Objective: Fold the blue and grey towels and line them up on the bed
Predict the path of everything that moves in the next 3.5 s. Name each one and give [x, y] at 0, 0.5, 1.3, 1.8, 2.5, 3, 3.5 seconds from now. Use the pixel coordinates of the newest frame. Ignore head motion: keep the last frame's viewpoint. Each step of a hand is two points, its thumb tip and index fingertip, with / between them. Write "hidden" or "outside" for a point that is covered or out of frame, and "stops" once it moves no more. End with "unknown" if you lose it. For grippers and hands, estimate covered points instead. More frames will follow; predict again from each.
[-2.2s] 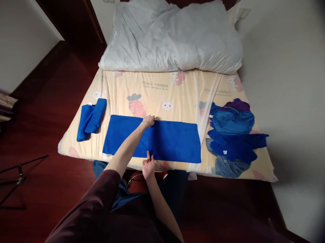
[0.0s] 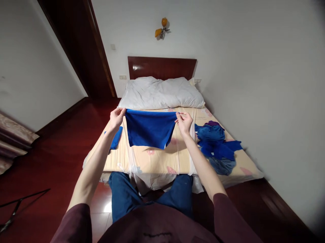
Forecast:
blue towel: [149, 128] [149, 129] [154, 143] [155, 135] [153, 150] stops
left hand: [127, 108]/[126, 111] [126, 112]/[124, 110] [131, 129]/[131, 128] [139, 117]/[137, 117] [139, 164]/[138, 165] [138, 168]/[137, 166] [137, 170]/[137, 172]
right hand: [178, 112]/[179, 114] [175, 113]/[176, 114] [183, 130]/[184, 129] [175, 116]/[177, 117] [169, 163]/[171, 164] [173, 165]/[174, 165] [172, 165]/[173, 166]

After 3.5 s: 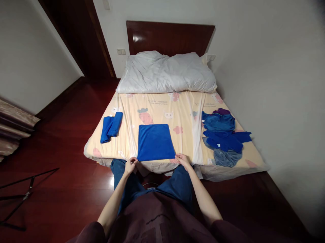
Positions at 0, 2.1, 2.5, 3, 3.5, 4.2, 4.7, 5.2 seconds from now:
left hand: [138, 159]/[138, 161] [141, 125]/[140, 126] [142, 123]/[142, 123] [143, 121]/[143, 122] [154, 127]/[151, 122] [146, 129]/[142, 124] [151, 144]/[151, 138] [147, 150]/[146, 142]
right hand: [174, 155]/[175, 156] [164, 125]/[165, 126] [168, 122]/[168, 122] [170, 122]/[170, 122] [160, 127]/[162, 123] [168, 128]/[170, 124] [163, 145]/[161, 137] [169, 150]/[169, 142]

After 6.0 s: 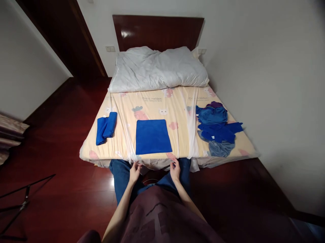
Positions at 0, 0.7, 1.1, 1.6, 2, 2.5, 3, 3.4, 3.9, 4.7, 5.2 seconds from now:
left hand: [140, 164]/[140, 160] [138, 155]/[138, 151] [138, 149]/[139, 150] [136, 152]/[137, 151] [136, 162]/[138, 154] [134, 155]/[138, 153] [135, 152]/[137, 151] [135, 148]/[136, 150] [134, 149]/[135, 151] [135, 150]/[134, 153] [135, 151]/[133, 149]

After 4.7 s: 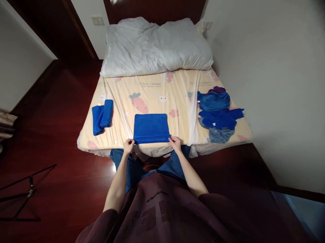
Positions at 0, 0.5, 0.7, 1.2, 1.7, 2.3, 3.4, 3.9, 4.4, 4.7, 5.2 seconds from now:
left hand: [134, 140]/[134, 143] [134, 140]/[133, 138] [138, 143]/[137, 138] [139, 145]/[141, 136] [136, 142]/[140, 135] [134, 146]/[138, 139] [134, 139]/[134, 143] [134, 139]/[134, 142] [134, 139]/[134, 142] [134, 140]/[133, 139] [140, 141]/[140, 135]
right hand: [169, 138]/[170, 138] [171, 137]/[172, 136] [170, 140]/[170, 136] [166, 142]/[163, 136] [169, 141]/[164, 135] [171, 145]/[167, 139] [171, 138]/[171, 142] [170, 138]/[171, 142] [170, 138]/[171, 142] [173, 138]/[172, 137] [167, 141]/[165, 135]

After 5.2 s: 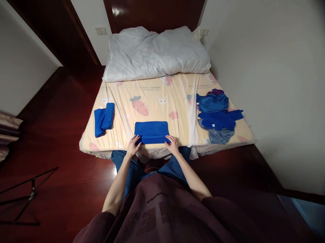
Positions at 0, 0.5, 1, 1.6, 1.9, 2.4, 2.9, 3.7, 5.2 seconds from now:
blue towel: [152, 132] [152, 133] [152, 135] [152, 135] [152, 136] [152, 136] [152, 136] [152, 139] [152, 141]
left hand: [141, 143]/[141, 137] [138, 145]/[141, 136] [136, 148]/[141, 140] [136, 143]/[136, 140] [135, 140]/[134, 143] [135, 140]/[134, 142] [141, 145]/[142, 138] [136, 147]/[141, 140] [134, 142]/[134, 145]
right hand: [167, 142]/[165, 137] [168, 142]/[163, 136] [169, 146]/[164, 140] [169, 143]/[168, 139] [170, 139]/[170, 142] [169, 139]/[170, 139] [165, 143]/[162, 138] [170, 145]/[164, 139] [168, 140]/[169, 143]

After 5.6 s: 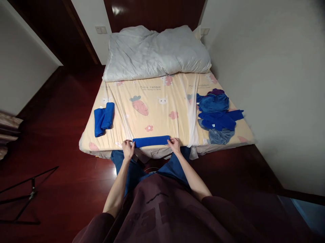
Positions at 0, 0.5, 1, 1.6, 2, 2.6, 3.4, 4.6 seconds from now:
blue towel: [151, 141] [151, 141] [151, 141] [151, 141] [151, 141] [148, 138] [109, 122] [105, 117]
left hand: [135, 142]/[133, 141] [145, 146]/[143, 137] [136, 148]/[131, 141] [136, 148]/[137, 150] [134, 143]/[132, 146] [134, 147]/[133, 142] [116, 134]/[114, 132] [137, 165]/[140, 165]
right hand: [168, 139]/[169, 139] [156, 144]/[155, 137] [163, 144]/[164, 137] [169, 144]/[169, 146] [167, 140]/[169, 142] [162, 131]/[166, 130] [98, 116]/[102, 109] [167, 151]/[169, 151]

